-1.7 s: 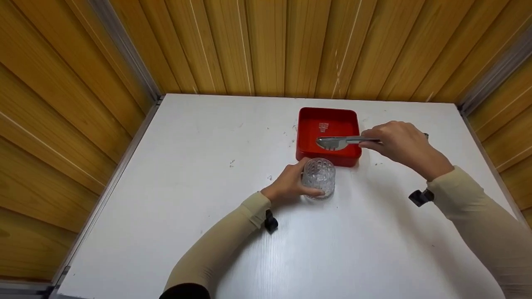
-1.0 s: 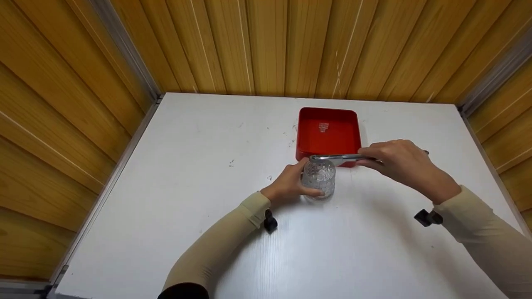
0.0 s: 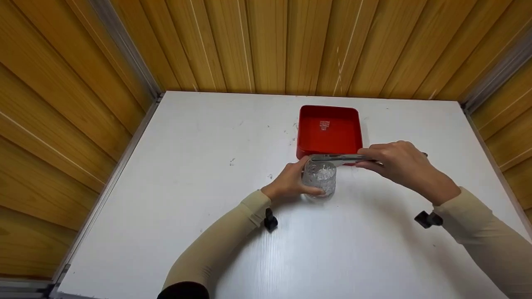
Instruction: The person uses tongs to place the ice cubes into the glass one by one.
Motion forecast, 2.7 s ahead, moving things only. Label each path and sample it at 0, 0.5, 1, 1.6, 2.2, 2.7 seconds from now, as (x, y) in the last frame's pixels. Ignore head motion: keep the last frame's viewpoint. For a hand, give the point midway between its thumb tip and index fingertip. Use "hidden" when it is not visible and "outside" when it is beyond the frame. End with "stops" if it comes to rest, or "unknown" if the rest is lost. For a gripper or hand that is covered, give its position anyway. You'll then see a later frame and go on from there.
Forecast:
metal tongs: (367, 158) (365, 158) (365, 158) (367, 153) (370, 133) (368, 121)
right hand: (362, 168) (361, 165) (362, 166) (362, 161) (366, 143) (365, 132)

